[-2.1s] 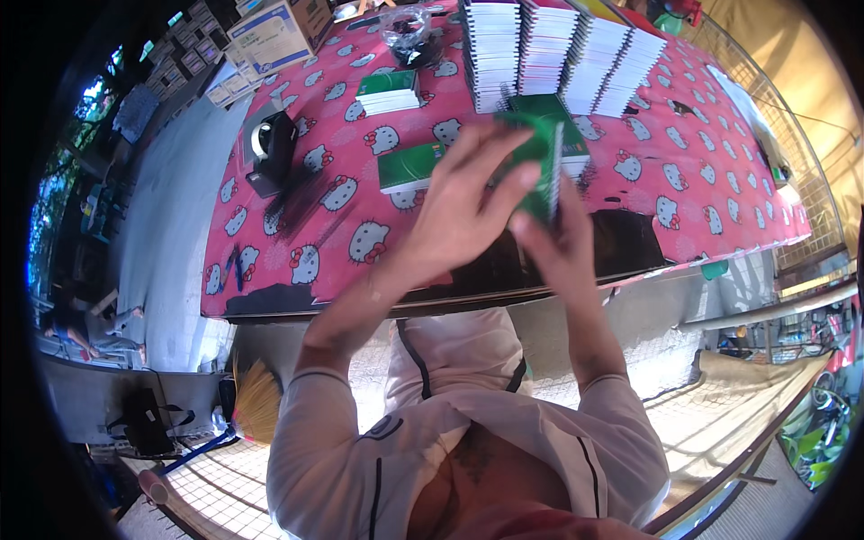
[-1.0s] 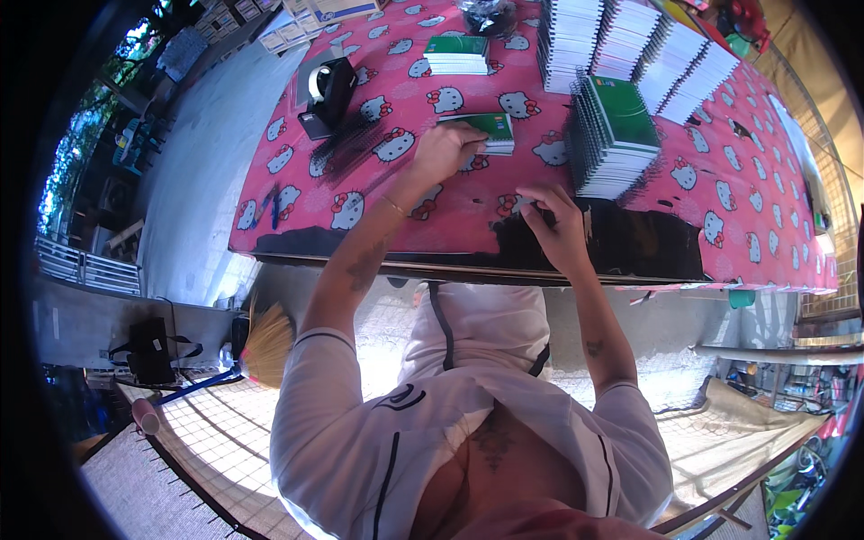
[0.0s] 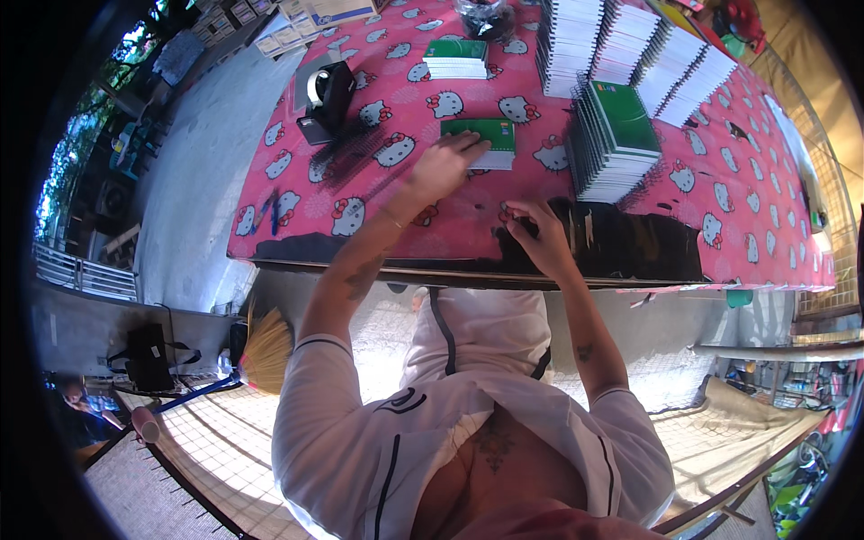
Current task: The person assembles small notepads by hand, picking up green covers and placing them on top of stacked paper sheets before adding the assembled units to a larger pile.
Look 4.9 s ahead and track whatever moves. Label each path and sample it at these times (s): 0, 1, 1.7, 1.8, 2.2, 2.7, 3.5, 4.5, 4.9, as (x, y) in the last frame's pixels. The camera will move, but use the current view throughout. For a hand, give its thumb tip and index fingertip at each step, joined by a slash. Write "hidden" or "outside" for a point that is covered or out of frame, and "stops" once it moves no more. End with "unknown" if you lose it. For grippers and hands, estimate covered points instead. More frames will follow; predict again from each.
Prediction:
green spiral notepad: (482, 134) (487, 123) (496, 205) (488, 205) (500, 209) (499, 213) (499, 213) (513, 226) (505, 224)
black spiral coil: hidden hidden hidden hidden hidden (428, 192) (463, 191) (492, 205) (504, 211)
left hand: (466, 166)/(487, 141) (492, 146)/(486, 122) (474, 209)/(479, 175) (470, 213)/(474, 178) (468, 200)/(462, 170) (451, 207)/(454, 196) (458, 202)/(456, 188) (510, 242)/(488, 183) (492, 236)/(492, 196)
right hand: (511, 225)/(511, 204) (511, 136)/(517, 131) (506, 212)/(521, 176) (498, 213)/(514, 177) (515, 212)/(519, 200) (516, 218)/(511, 203) (514, 216)/(510, 204) (512, 222)/(509, 208) (505, 228)/(501, 214)

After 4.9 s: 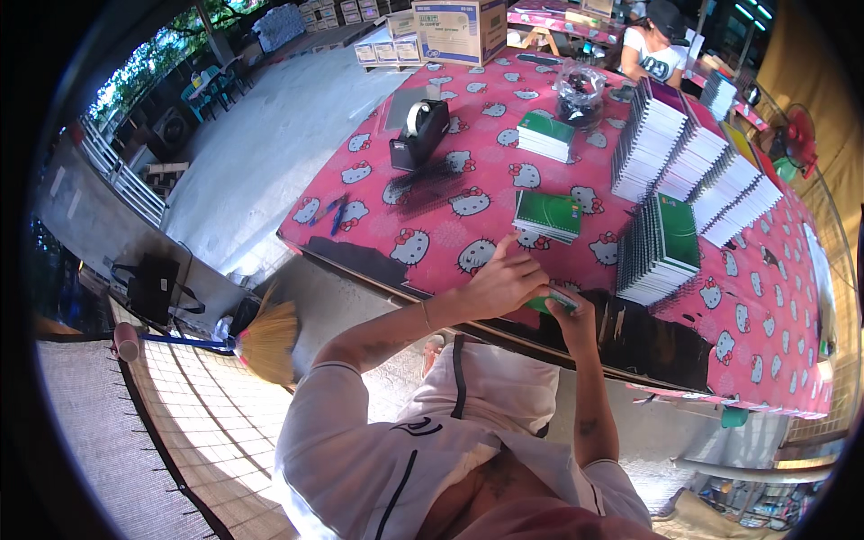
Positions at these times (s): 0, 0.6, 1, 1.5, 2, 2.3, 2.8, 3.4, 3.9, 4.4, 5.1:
green spiral notepad: (551, 300) (555, 305) (526, 293) (555, 304) (581, 305) (689, 214) (680, 225) stops
green spiral notepad: (548, 211) (548, 211) (548, 211) (548, 211) (548, 211) (548, 211) (548, 211) (548, 211) (544, 208) (562, 283) (552, 281)
black spiral coil: (551, 288) (534, 285) (522, 283) hidden hidden hidden hidden hidden hidden hidden hidden
left hand: (535, 307)/(544, 271) (552, 324)/(553, 271) (544, 354)/(550, 303) (547, 303)/(549, 295) (550, 295)/(566, 285) (656, 211)/(675, 214) (690, 192)/(672, 187) (662, 190)/(651, 203) (530, 231)/(541, 216) (463, 200)/(457, 194) (450, 206)/(447, 199)
right hand: (547, 303)/(546, 290) (541, 307)/(539, 290) (536, 305)/(536, 285) (565, 307)/(562, 295) (588, 297)/(597, 290) (683, 262)/(704, 245) (685, 236)/(693, 229) (694, 218)/(680, 217) (737, 283)/(747, 257) (571, 292)/(590, 273) (559, 287)/(560, 277)

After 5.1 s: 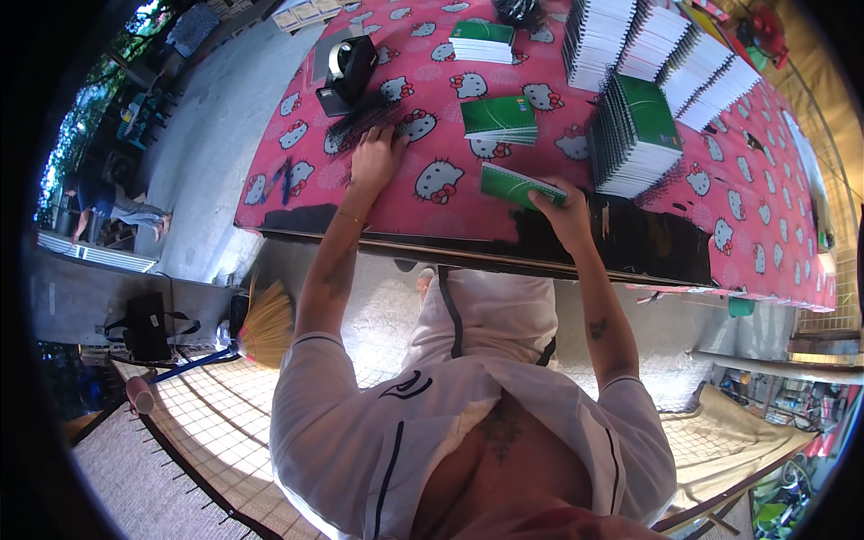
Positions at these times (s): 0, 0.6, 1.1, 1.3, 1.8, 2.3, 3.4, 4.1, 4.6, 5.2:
green spiral notepad: (521, 188) (519, 186) (519, 187) (518, 187) (517, 188) (516, 194) (518, 201) (507, 197) (520, 207) (535, 210)
black spiral coil: hidden (379, 138) (446, 160) (448, 158) (456, 158) (483, 165) (505, 179) (502, 188) hidden hidden
left hand: (396, 135)/(391, 129) (410, 135)/(403, 130) (469, 170)/(469, 162) (470, 166)/(471, 163) (469, 168)/(467, 165) (490, 176)/(493, 147) (495, 188)/(496, 156) (510, 263)/(503, 211) (522, 233)/(514, 176) (526, 209)/(527, 192)
right hand: (531, 192)/(531, 182) (530, 194)/(529, 181) (530, 195)/(528, 183) (531, 196)/(527, 183) (530, 196)/(527, 183) (529, 198)/(526, 185) (531, 201)/(526, 189) (514, 214)/(511, 197) (512, 217)/(511, 191) (529, 216)/(529, 194)

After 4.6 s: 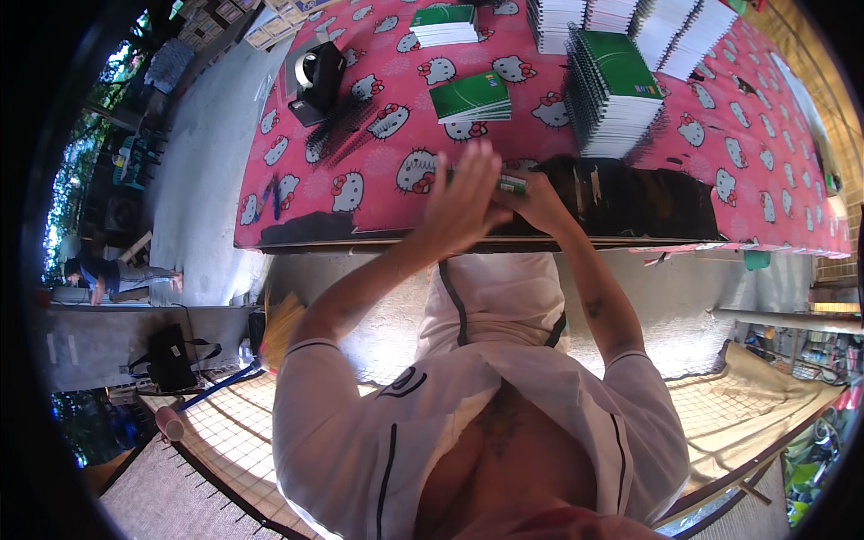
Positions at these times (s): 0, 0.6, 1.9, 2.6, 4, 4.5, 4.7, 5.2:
green spiral notepad: (502, 185) (516, 186) (617, 60) stops
green spiral notepad: (468, 94) (468, 94) (468, 94) (522, 160) (511, 169) (514, 173) (519, 164) (518, 186)
black spiral coil: hidden hidden hidden hidden (434, 139) (472, 146) (477, 149) (490, 157)
left hand: (510, 211)/(491, 154) (506, 186)/(506, 169) (611, 44)/(611, 31) (491, 161)/(499, 139) (452, 151)/(446, 141) (480, 162)/(476, 145) (500, 179)/(478, 126) (510, 162)/(475, 101)
right hand: (497, 196)/(493, 170) (513, 193)/(510, 170) (629, 60)/(643, 43) (524, 160)/(536, 133) (519, 171)/(516, 157) (524, 173)/(522, 161) (525, 168)/(525, 153) (513, 178)/(511, 162)

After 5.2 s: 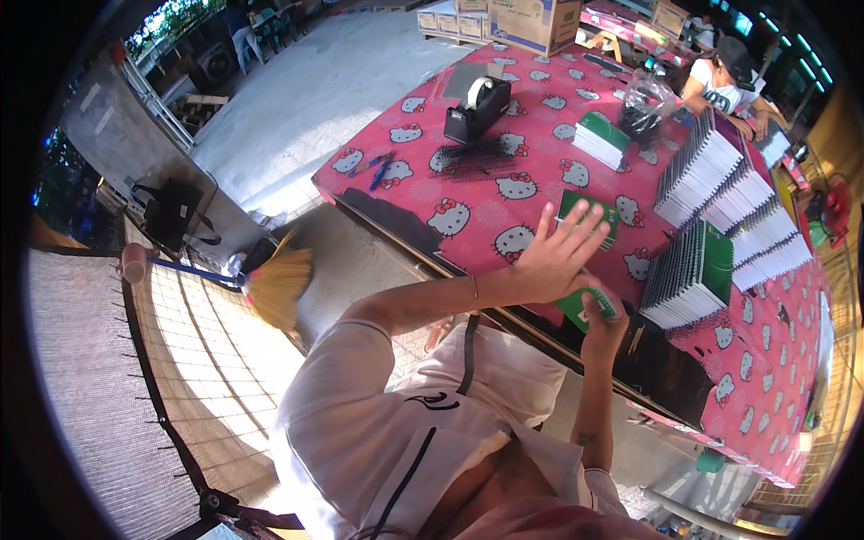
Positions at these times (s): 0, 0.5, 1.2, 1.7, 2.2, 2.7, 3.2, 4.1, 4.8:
green spiral notepad: (583, 305) (586, 302) (588, 312) (592, 300) (572, 290) (583, 306) (589, 311) (717, 258) (717, 258)
green spiral notepad: (594, 213) (594, 213) (594, 213) (594, 213) (594, 213) (594, 213) (594, 213) (594, 213) (563, 278)
left hand: (592, 285)/(602, 225) (580, 288)/(581, 277) (593, 310)/(606, 247) (598, 325)/(615, 268) (596, 316)/(609, 295) (587, 303)/(590, 293) (584, 308)/(591, 299) (623, 226)/(640, 213) (497, 177)/(499, 165)
right hand: (587, 298)/(592, 285) (582, 306)/(587, 289) (580, 304)/(585, 287) (583, 303)/(585, 288) (574, 307)/(580, 302) (589, 315)/(599, 297) (603, 304)/(607, 302) (723, 333)/(748, 321) (587, 300)/(607, 283)

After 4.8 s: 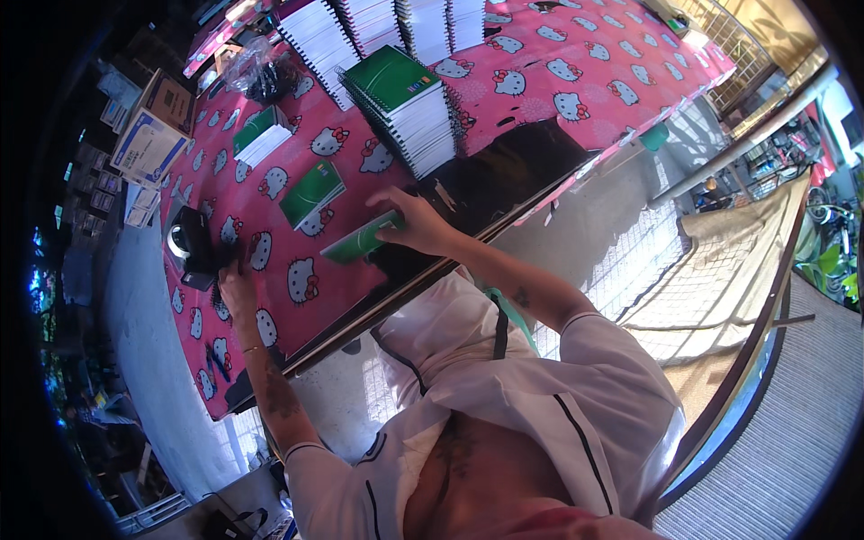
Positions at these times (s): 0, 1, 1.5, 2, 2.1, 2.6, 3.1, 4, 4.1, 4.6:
green spiral notepad: (362, 239) (377, 230) (376, 231) (378, 231) (379, 236) (379, 237) (380, 234) (382, 242) (373, 239) (390, 239)
black spiral coil: hidden (298, 270) (296, 270) (301, 263) (305, 257) (335, 241) (348, 229) (356, 235) (358, 236) hidden
left hand: (250, 263)/(241, 255) (315, 269)/(309, 259) (310, 269)/(304, 259) (315, 264)/(306, 251) (323, 262)/(316, 249) (344, 249)/(319, 225) (380, 272)/(334, 241) (395, 276)/(346, 246) (408, 285)/(362, 250) (402, 263)/(351, 226)
right hand: (378, 237)/(371, 209) (376, 237)/(362, 225) (375, 238)/(363, 226) (377, 238)/(365, 229) (379, 240)/(365, 230) (376, 240)/(362, 228) (374, 240)/(360, 226) (377, 252)/(363, 239) stops

